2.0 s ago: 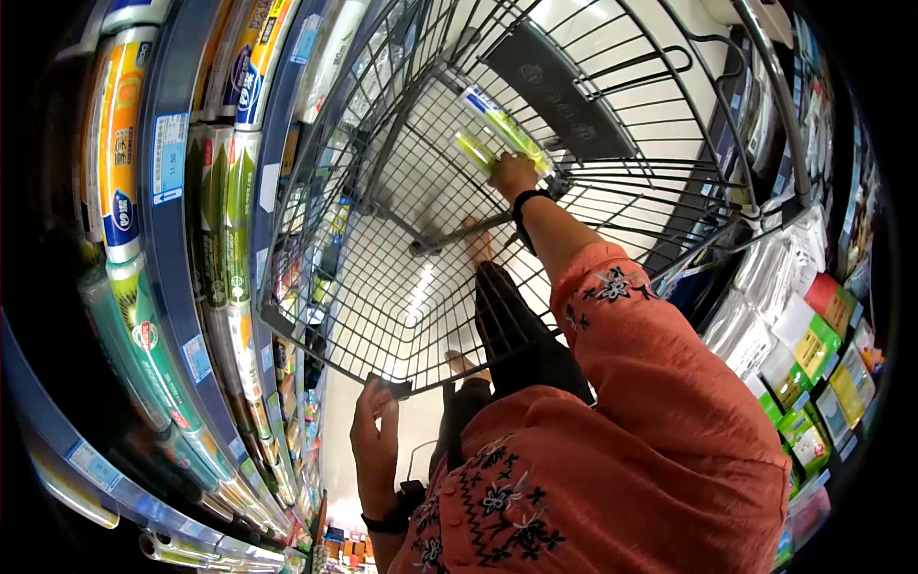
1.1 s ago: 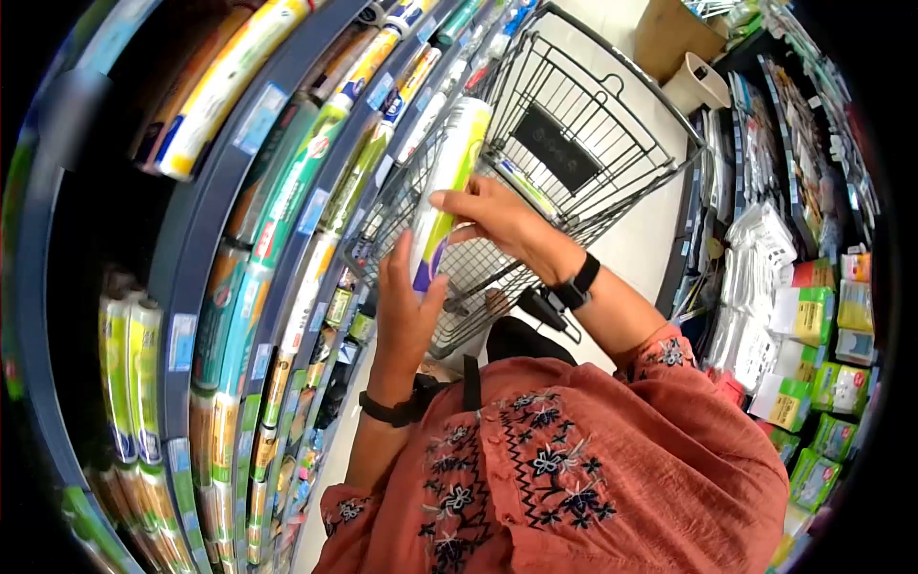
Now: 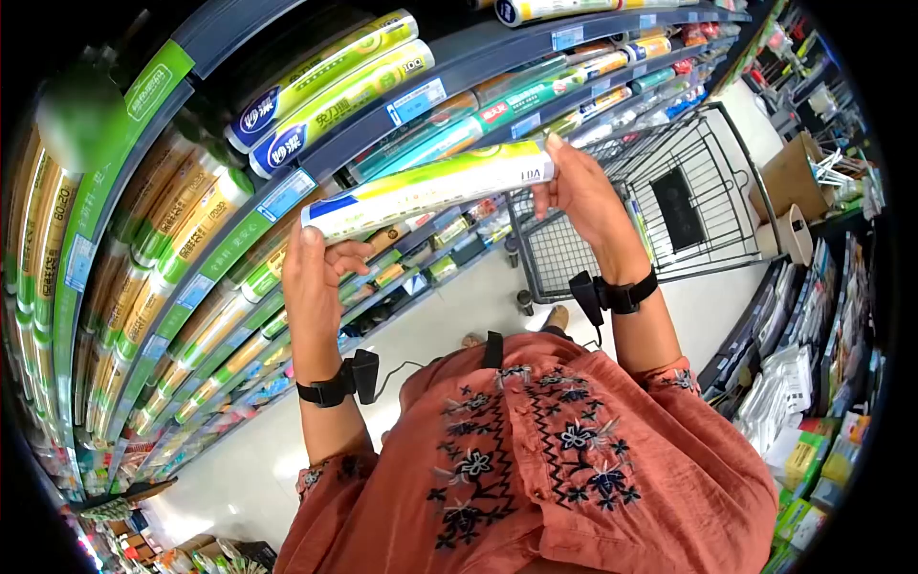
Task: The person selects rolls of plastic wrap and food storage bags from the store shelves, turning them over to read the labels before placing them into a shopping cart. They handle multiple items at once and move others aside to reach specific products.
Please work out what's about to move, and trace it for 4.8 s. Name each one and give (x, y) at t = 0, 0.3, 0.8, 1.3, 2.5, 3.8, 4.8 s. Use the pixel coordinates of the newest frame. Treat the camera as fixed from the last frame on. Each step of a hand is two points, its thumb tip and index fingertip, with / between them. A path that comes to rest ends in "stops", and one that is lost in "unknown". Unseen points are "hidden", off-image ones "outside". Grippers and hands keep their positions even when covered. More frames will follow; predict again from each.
green and white roll of plastic wrap: (427, 185) (422, 190) (376, 193) (392, 183) (382, 167) (411, 164) (414, 170)
left hand: (308, 226)/(331, 207) (295, 232)/(325, 221) (276, 274)/(255, 241) (277, 285)/(255, 249) (266, 278)/(243, 249) (278, 248)/(268, 216) (290, 251)/(273, 223)
right hand: (552, 138)/(533, 166) (549, 140)/(530, 178) (510, 146)/(488, 121) (524, 129)/(503, 106) (522, 119)/(501, 76) (536, 100)/(508, 80) (536, 100)/(508, 89)

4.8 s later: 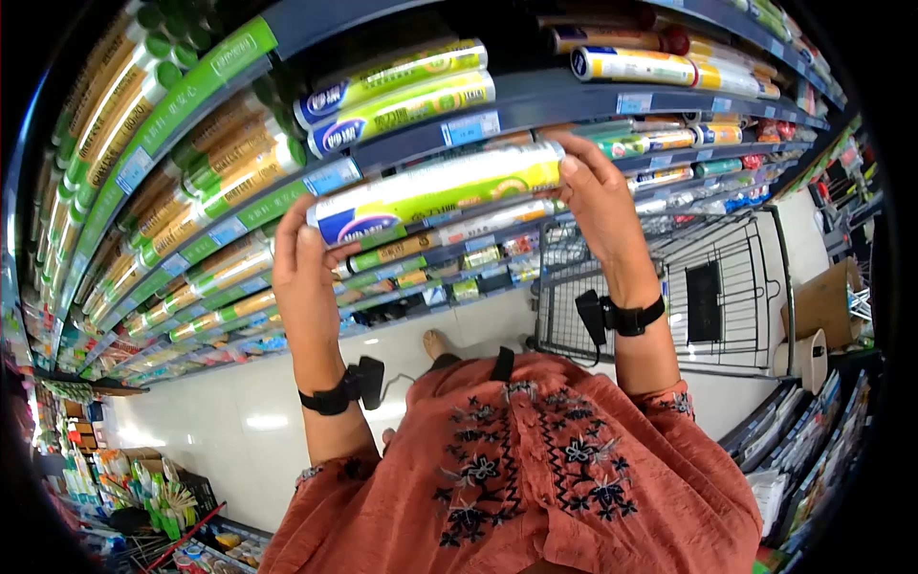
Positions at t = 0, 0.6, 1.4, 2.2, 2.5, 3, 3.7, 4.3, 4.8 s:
green and white roll of plastic wrap: (436, 191) (392, 67) (385, 37) (394, 49) (395, 52) (394, 53) stops
left hand: (311, 226)/(308, 198) (269, 112)/(265, 94) (284, 67)/(282, 66) (315, 74)/(310, 75) (317, 72)/(309, 75) (354, 101)/(334, 74) (411, 260)/(405, 236) (445, 244)/(442, 221) (527, 311)/(528, 300)
right hand: (566, 157)/(548, 140) (532, 41)/(510, 36) (469, 10)/(469, 7) (460, 23)/(467, 27) (462, 28)/(463, 29) (471, 40)/(473, 41) (459, 28)/(461, 32) (498, 32)/(502, 33) (659, 240)/(654, 247)

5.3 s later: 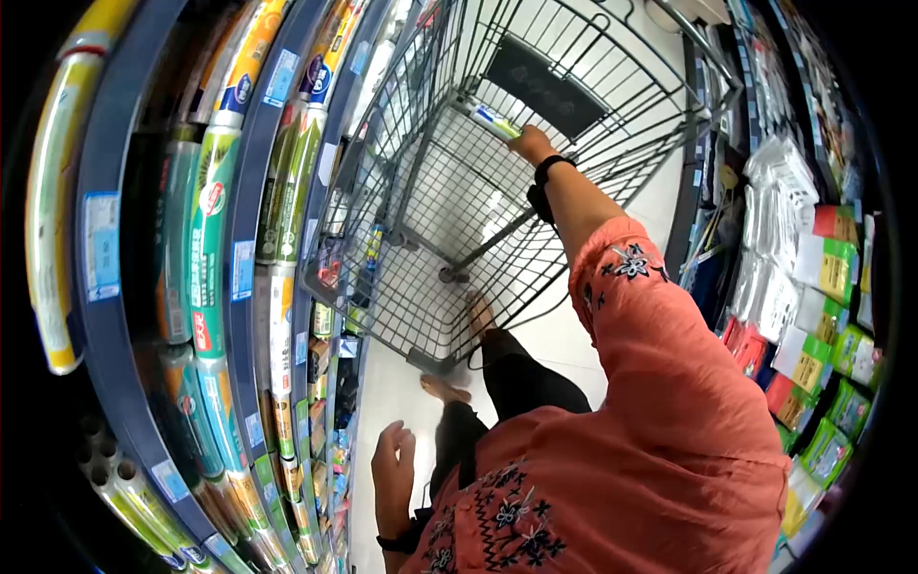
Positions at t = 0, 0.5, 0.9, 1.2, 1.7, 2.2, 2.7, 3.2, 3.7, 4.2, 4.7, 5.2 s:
green and white roll of plastic wrap: (505, 128) (507, 135) (494, 155) (447, 155) (347, 372) (326, 561) outside outside outside outside outside (121, 532)
left hand: (409, 437)/(399, 425) (411, 424)/(404, 416) (413, 414)/(407, 403) (388, 380)/(376, 365) (351, 450)/(319, 401) outside/(327, 551) outside outside outside outside outside outside/(162, 572)
right hand: (507, 144)/(518, 136) (521, 154)/(530, 146) (503, 177)/(510, 168) (441, 172)/(447, 182) (356, 419)/(352, 352) outside/(280, 546) outside outside outside outside outside (103, 544)/(85, 509)

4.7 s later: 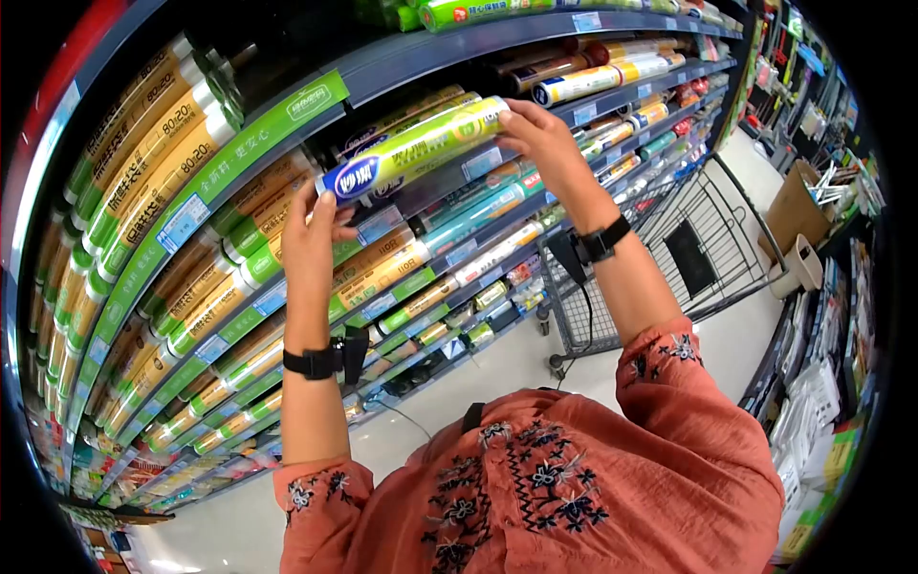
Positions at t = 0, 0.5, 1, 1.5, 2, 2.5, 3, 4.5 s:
green and white roll of plastic wrap: (416, 146) (401, 106) (402, 107) (400, 106) stops
left hand: (327, 191)/(321, 182) (328, 142)/(327, 146) (340, 140)/(337, 145) (344, 142)/(339, 150) (358, 157)/(337, 157) (384, 200)/(347, 188) (391, 228)/(358, 220) (392, 261)/(367, 254)
right hand: (506, 113)/(496, 107) (470, 77)/(466, 76) (467, 80)/(460, 78) (470, 81)/(461, 80) (478, 84)/(466, 81) (483, 68)/(454, 98) (481, 70)/(452, 99) (462, 68)/(440, 98)

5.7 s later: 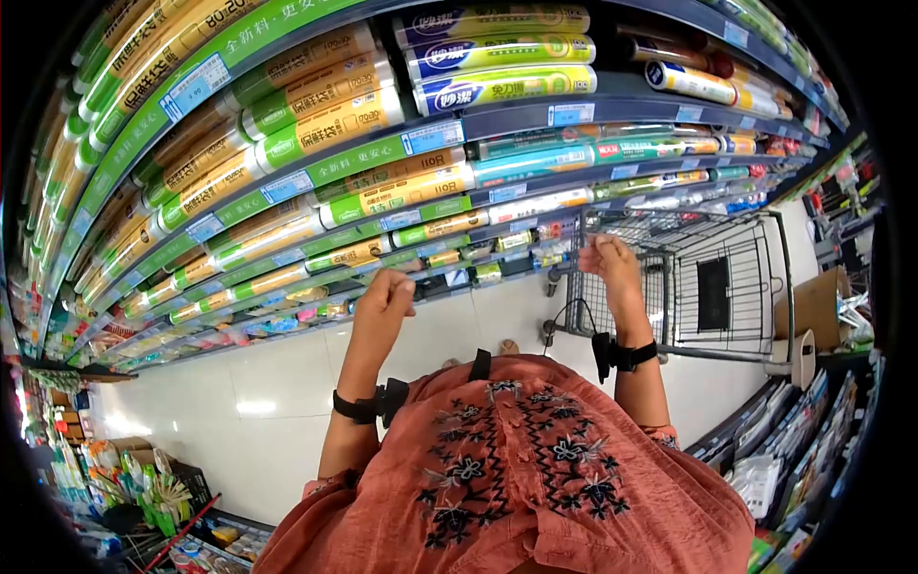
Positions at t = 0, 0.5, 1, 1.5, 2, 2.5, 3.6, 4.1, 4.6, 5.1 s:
gray wire shopping cart: (670, 284) (670, 284) (670, 284) (670, 284) (670, 284) (670, 284) (606, 278) (609, 279) (608, 279) (609, 295)
left hand: (410, 287)/(409, 285) (423, 327)/(410, 293) (455, 359)/(435, 331) (478, 411)/(456, 389) (451, 437)/(429, 415) (356, 510)/(343, 493) (321, 545)/(315, 532) (277, 556)/(256, 552) (285, 549)/(268, 541) (226, 499)/(211, 489)
right hand: (601, 239)/(589, 242) (627, 223)/(613, 227) (595, 326)/(602, 309) (591, 335)/(594, 330) (585, 348)/(590, 342) (560, 375)/(570, 371) (470, 399)/(488, 392) (462, 400)/(481, 392) (464, 398)/(477, 390) (458, 392)/(475, 391)

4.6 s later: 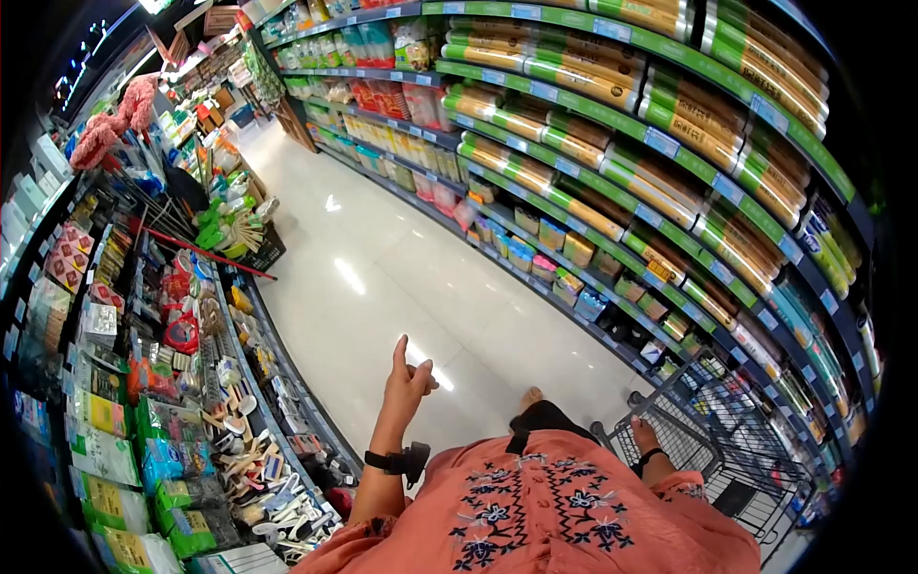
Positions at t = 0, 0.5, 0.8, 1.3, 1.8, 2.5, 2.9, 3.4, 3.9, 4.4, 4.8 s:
gray wire shopping cart: (721, 452) (712, 441) (705, 435) (683, 414) (674, 403) (702, 443) (715, 463) (728, 455) (751, 455) (763, 461) (767, 460)
left hand: (429, 364)/(403, 341) (443, 268)/(421, 250) (473, 230)/(461, 218) (473, 198)/(467, 189) (503, 139)/(508, 123) (597, 227)/(608, 210) (640, 278)/(650, 259) (704, 301)/(711, 289) (717, 319)/(721, 305) (743, 370)/(743, 349) (754, 353)/(750, 332)
right hand: (634, 416)/(635, 423) (633, 409)/(633, 422) (618, 405)/(622, 419) (597, 385)/(603, 399) (569, 358)/(571, 365) (589, 367)/(594, 379) (625, 421)/(632, 435) (627, 437)/(638, 446) (661, 441)/(670, 449) (689, 450)/(689, 457) (699, 452)/(699, 457)

